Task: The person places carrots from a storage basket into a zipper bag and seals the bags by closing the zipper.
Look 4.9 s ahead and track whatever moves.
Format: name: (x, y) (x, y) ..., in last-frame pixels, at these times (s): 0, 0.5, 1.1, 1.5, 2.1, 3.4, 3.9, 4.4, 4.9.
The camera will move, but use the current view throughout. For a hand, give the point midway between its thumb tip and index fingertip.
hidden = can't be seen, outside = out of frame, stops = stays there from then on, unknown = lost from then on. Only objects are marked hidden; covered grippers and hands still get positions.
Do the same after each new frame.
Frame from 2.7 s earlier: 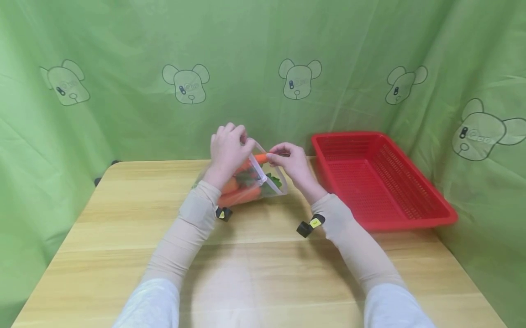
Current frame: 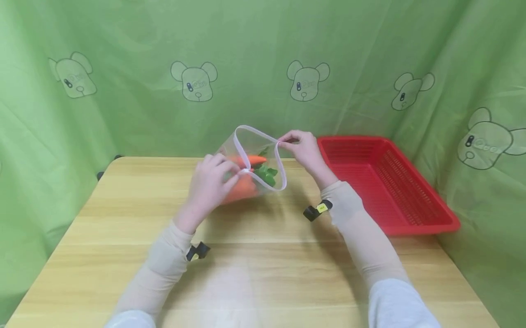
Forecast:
clear zipper bag of carrots: (246, 169) (250, 155) (253, 146) (251, 163) (248, 171) (250, 178) stops
left hand: (254, 173) (220, 133) (227, 135) (221, 158) (213, 176) (235, 190) stops
right hand: (292, 143) (315, 120) (311, 127) (311, 157) (311, 179) (306, 178) (311, 179) (306, 176) (256, 200)

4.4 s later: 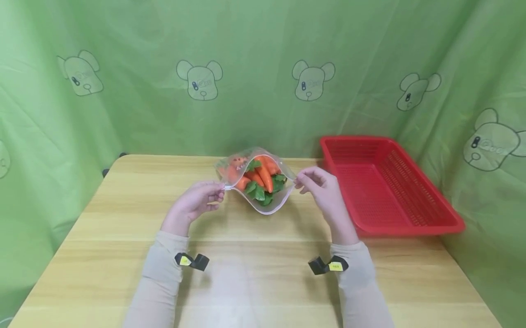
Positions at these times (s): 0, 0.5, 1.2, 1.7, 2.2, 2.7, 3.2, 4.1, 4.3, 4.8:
clear zipper bag of carrots: (254, 179) (254, 177) (255, 181) (255, 181) (255, 181) (253, 178) (249, 177) (239, 171) (233, 169) (235, 166)
left hand: (238, 188) (239, 189) (244, 194) (245, 198) (240, 194) (228, 190) (219, 188) (199, 181) (193, 179) (196, 162)
right hand: (310, 176) (260, 199) (241, 202) (245, 200) (251, 198) (254, 195) (257, 194) (277, 184) (286, 180) (295, 160)

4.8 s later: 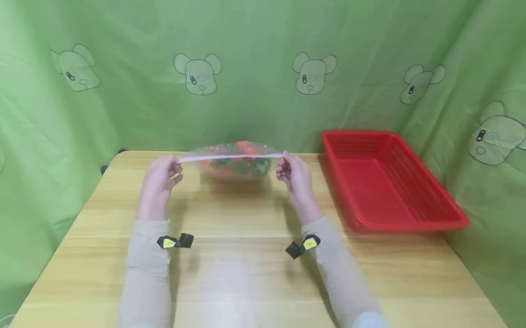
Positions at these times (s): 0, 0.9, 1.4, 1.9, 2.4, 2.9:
clear zipper bag of carrots: (235, 162) (249, 153) (248, 166) (248, 172) (247, 177) (248, 177)
left hand: (195, 159) (212, 134) (211, 178) (213, 197) (213, 209) (212, 207)
right hand: (296, 156) (309, 137) (307, 183) (304, 200) (302, 213) (302, 210)

